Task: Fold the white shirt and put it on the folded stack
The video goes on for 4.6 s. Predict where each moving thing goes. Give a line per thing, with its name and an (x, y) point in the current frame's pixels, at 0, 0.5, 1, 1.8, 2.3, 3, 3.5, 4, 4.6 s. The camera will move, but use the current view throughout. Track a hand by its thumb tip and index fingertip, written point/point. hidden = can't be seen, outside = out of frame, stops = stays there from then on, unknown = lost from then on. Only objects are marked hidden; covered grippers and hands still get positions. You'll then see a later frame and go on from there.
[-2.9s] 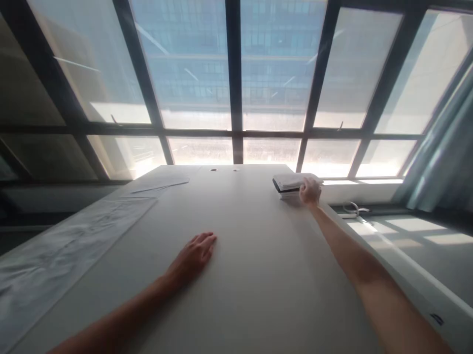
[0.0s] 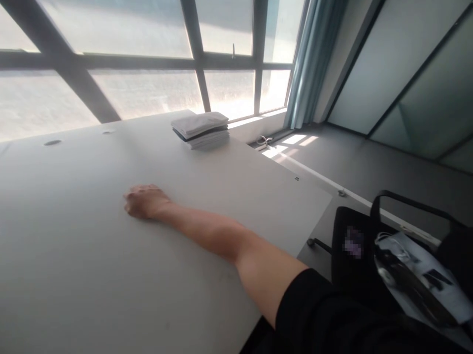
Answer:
white long-sleeved shirt: hidden hidden (96, 242) (100, 241) (104, 220) (100, 220) (78, 226) (96, 225) (92, 227)
right hand: (126, 204)/(128, 202) (126, 209)/(129, 207) (173, 178)/(168, 174) (121, 217)/(125, 201) (115, 194)/(118, 188) (108, 204)/(106, 195) (158, 155)/(151, 158) (188, 170)/(186, 169) (150, 203)/(148, 188)

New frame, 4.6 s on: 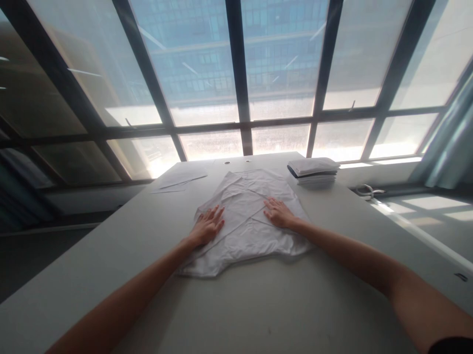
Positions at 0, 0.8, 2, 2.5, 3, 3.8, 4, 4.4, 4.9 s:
white long-sleeved shirt: (245, 213) (249, 226) (249, 226) (251, 224) (250, 222) (250, 224) (252, 223) (248, 203) (248, 204)
left hand: (222, 221)/(223, 209) (227, 198)/(228, 194) (230, 220)/(229, 210) (202, 217)/(203, 209) (238, 264)/(247, 249) (255, 285)/(261, 255) (256, 281)/(261, 252) (249, 237)/(254, 221) (246, 236)/(254, 225)
right hand: (265, 212)/(266, 200) (274, 226)/(270, 215) (274, 211)/(274, 201) (293, 202)/(291, 195) (272, 248)/(263, 236) (260, 268)/(252, 246) (261, 267)/(253, 244) (254, 230)/(250, 217) (260, 249)/(249, 233)

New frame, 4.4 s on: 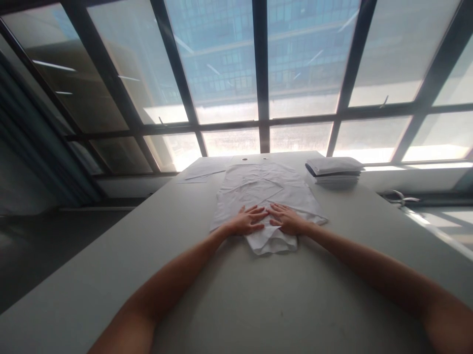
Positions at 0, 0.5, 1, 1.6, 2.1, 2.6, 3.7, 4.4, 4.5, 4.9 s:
left hand: (264, 228)/(270, 214) (261, 226)/(270, 217) (262, 226)/(270, 220) (272, 241)/(278, 223) (264, 218)/(267, 211) (252, 217)/(252, 208) (239, 209)/(245, 208) (252, 198)/(255, 191) (268, 202)/(268, 196) (242, 189)/(244, 188)
right hand: (270, 223)/(265, 210) (274, 240)/(265, 225) (276, 235)/(272, 243) (276, 227)/(270, 217) (282, 219)/(277, 208) (280, 222)/(277, 212) stops

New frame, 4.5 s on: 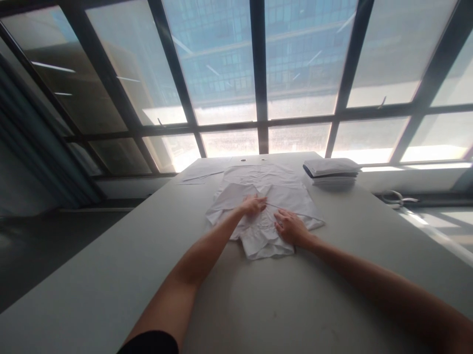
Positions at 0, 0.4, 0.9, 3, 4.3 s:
left hand: (265, 204)/(266, 198) (239, 191)/(241, 190) (146, 189)/(143, 186) (243, 211)/(245, 204) (245, 218)/(246, 209)
right hand: (276, 224)/(274, 218) (276, 224)/(273, 218) (276, 224)/(273, 218) (368, 190)/(384, 182) (302, 200)/(302, 197)

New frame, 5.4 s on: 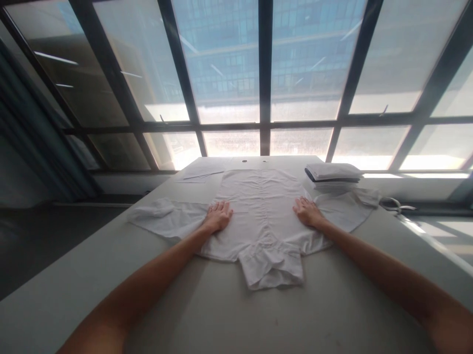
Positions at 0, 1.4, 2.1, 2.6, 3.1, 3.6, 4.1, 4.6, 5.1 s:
white long-sleeved shirt: (263, 211) (263, 218) (264, 233) (266, 234) (267, 238) (266, 238) (267, 242) (266, 233) (266, 231)
left hand: (231, 212)/(229, 204) (232, 196)/(229, 191) (259, 212)/(257, 203) (247, 193)/(247, 189) (261, 193)/(263, 186) (244, 182)/(243, 179) (251, 182)/(251, 178) (245, 189)/(243, 185) (219, 217)/(218, 210)
right hand: (295, 208)/(297, 200) (285, 193)/(286, 187) (268, 210)/(268, 201) (271, 192)/(272, 187) (260, 189)/(256, 183) (285, 179)/(289, 176) (276, 180)/(277, 177) (270, 187)/(271, 181) (297, 205)/(296, 199)

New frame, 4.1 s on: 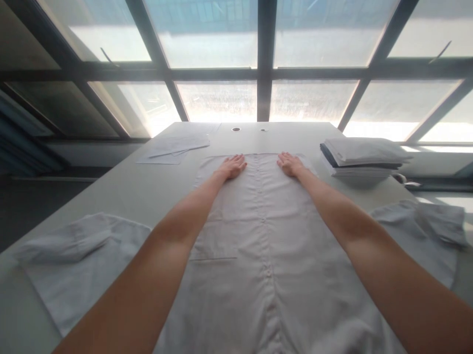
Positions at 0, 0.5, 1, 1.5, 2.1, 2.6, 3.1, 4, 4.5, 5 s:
white long-sleeved shirt: (264, 240) (264, 234) (264, 238) (266, 276) (267, 288) (264, 265) (269, 286) (264, 268) (267, 251) (266, 252)
left hand: (245, 164)/(244, 157) (235, 176)/(233, 168) (198, 225)/(197, 209) outside outside outside/(221, 347) outside/(305, 352) (245, 329)/(259, 280) (272, 346)/(288, 301) (273, 339)/(287, 296)
right hand: (279, 161)/(280, 155) (271, 173)/(272, 164) (309, 203)/(306, 192) (327, 346)/(297, 310) outside (312, 331)/(302, 294) outside/(260, 315) (303, 338)/(290, 277) (280, 335)/(273, 275) (304, 301)/(297, 261)

